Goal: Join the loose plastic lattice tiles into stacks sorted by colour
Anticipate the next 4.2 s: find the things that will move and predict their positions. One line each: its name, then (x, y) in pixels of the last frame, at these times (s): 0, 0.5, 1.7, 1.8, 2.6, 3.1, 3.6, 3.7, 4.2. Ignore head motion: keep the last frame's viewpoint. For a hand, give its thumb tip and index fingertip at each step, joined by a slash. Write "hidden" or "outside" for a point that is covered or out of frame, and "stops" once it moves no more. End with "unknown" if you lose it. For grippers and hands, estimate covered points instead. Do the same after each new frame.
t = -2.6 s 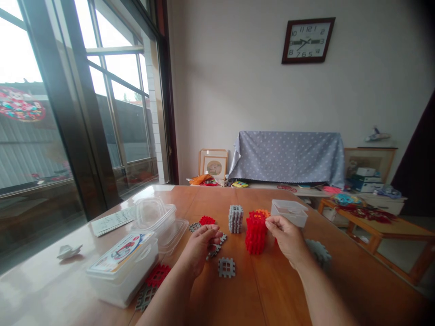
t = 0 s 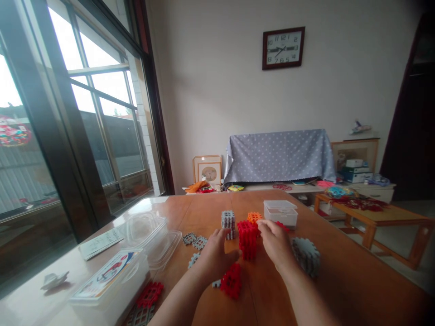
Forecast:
red lattice tile: (232, 275) (232, 275) (232, 272) (230, 271) (222, 244) (220, 238) (219, 246) stops
left hand: (239, 253)/(233, 232) (246, 234)/(242, 218) (230, 284)/(233, 271) (228, 281)/(232, 273) (216, 250)/(224, 239) (216, 244)/(213, 240) (212, 240)/(215, 240) stops
right hand: (261, 222)/(256, 223) (260, 225)/(253, 229) (233, 244)/(242, 257) (231, 247)/(240, 260) (230, 241)/(235, 254) (228, 241)/(233, 253) (228, 246)/(229, 247) (228, 247)/(228, 248) (231, 246)/(233, 250)

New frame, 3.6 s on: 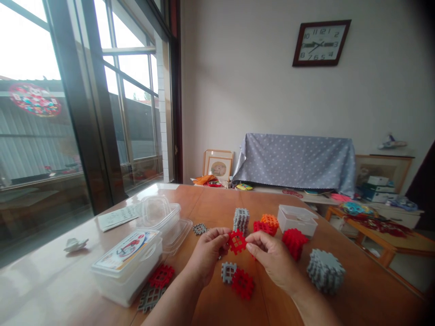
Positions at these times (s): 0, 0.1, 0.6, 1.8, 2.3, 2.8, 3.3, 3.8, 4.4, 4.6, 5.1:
red lattice tile: (237, 242) (235, 242) (239, 241) (264, 226) (262, 225) hidden hidden hidden hidden hidden hidden
red lattice tile: (243, 283) (243, 283) (243, 283) (243, 283) (243, 269) (241, 241) (243, 236) (237, 245) (238, 241) (255, 226) (263, 223)
left hand: (231, 235)/(231, 235) (230, 234)/(231, 235) (232, 236)/(233, 234) (240, 252)/(238, 247) (244, 285)/(248, 259) (242, 254)/(235, 224) (238, 239)/(235, 244) (233, 235)/(236, 236) (228, 229)/(230, 232) (226, 227)/(228, 231) (222, 227)/(222, 230)
right hand: (247, 244)/(247, 245) (246, 245)/(245, 245) (250, 244)/(251, 248) (279, 225)/(279, 230) (264, 232)/(267, 244) (249, 240)/(251, 253) (246, 245)/(246, 255) (251, 246)/(249, 243) (250, 244)/(250, 248) (266, 232)/(265, 233) (276, 227)/(275, 226)

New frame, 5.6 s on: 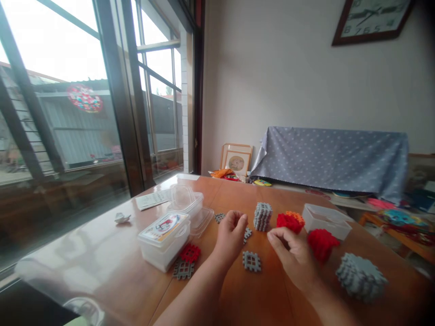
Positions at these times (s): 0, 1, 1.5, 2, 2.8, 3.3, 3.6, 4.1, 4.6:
red lattice tile: (190, 254) (212, 251) (227, 250) (227, 250) (227, 250) (225, 252) (224, 253) (233, 233) (240, 228)
grey lattice tile: (184, 269) (206, 265) (223, 264) stops
left hand: (247, 216)/(246, 222) (200, 194)/(204, 198) (212, 207)/(217, 210) (220, 214)/(224, 222) (226, 233)/(226, 224) (229, 232)/(230, 228) (227, 228)/(229, 227) (230, 221)/(233, 225) (236, 227)/(233, 221)
right hand: (270, 237)/(269, 241) (210, 275)/(206, 266) (217, 224)/(218, 215) (231, 240)/(227, 238) (254, 249)/(255, 257) (226, 262)/(226, 255) (230, 264)/(232, 261) (243, 236)/(243, 245) (248, 233)/(246, 242)

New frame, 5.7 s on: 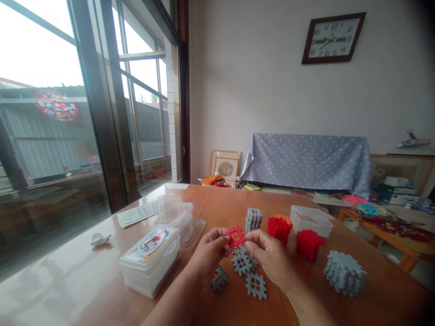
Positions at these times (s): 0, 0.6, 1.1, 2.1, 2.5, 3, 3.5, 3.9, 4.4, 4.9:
red lattice tile: (235, 237) (264, 220) (280, 219) stops
stack of grey lattice tiles: (254, 221) (254, 221) (254, 221) (254, 221) (254, 221) (254, 221) (254, 221) (254, 221) (254, 221) (243, 226)
left hand: (230, 237)/(229, 237) (230, 233)/(229, 232) (230, 233)/(229, 234) (230, 247)/(232, 238) (227, 249)/(231, 245) (237, 234)/(230, 221) (251, 242)/(241, 207) (252, 240)/(242, 206) (252, 240)/(243, 208) (240, 246)/(234, 214)
right hand: (246, 242)/(246, 241) (275, 227)/(274, 227) (295, 223)/(293, 223) (240, 253)/(237, 241) (245, 244)/(238, 240) (248, 240)/(242, 245) (292, 225)/(283, 225) (291, 223)/(282, 225) (288, 223)/(280, 225) (281, 224)/(276, 223)

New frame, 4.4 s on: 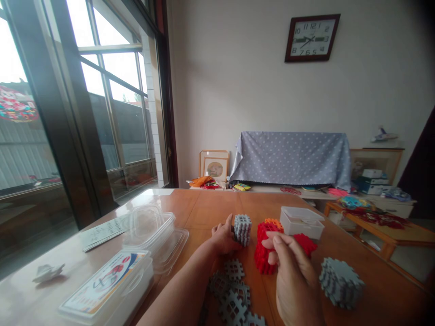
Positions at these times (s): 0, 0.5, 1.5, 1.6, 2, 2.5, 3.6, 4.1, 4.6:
stack of grey lattice tiles: (242, 229) (230, 239) (214, 251) stops
grey lattice tile: hidden hidden hidden hidden hidden hidden (215, 270) (225, 235) (213, 235)
left hand: (242, 251)/(231, 215) (228, 261)/(220, 223) (211, 274)/(208, 231) unknown
right hand: (278, 238)/(270, 239) (271, 239)/(264, 236) (259, 243)/(255, 240) (252, 246)/(248, 244) (237, 272)/(235, 280) (237, 275)/(235, 283) (229, 274)/(229, 274) (236, 245)/(236, 244) (226, 242)/(228, 238)

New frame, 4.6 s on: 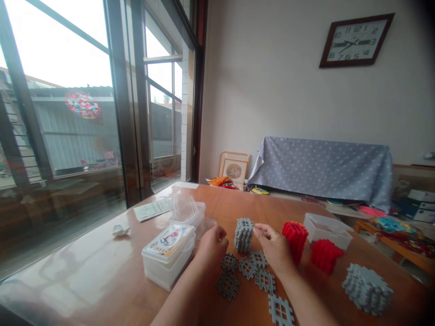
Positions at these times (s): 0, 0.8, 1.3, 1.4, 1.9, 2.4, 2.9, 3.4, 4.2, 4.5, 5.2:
grey lattice tile: (230, 263) (230, 263) (230, 263) (233, 262) (233, 255) (242, 242) (244, 241) (240, 240) (248, 222) stops
left hand: (222, 242)/(225, 239) (235, 244)/(242, 228) (230, 257)/(232, 245) (231, 267)/(232, 251) (225, 260)/(232, 249) (236, 246)/(236, 241) (236, 240)/(238, 237) (231, 243)/(234, 233) (230, 237)/(231, 226) (228, 238)/(230, 227) (242, 258)/(242, 251)
right hand: (256, 229)/(256, 228) (258, 230)/(255, 230) (263, 235)/(260, 235) (262, 237)/(259, 238) (263, 239)/(259, 239) (260, 240)/(256, 243) (254, 244)/(252, 242) (250, 250)/(248, 248) (259, 231)/(259, 232) (255, 224)/(255, 225) (262, 240)/(261, 243)

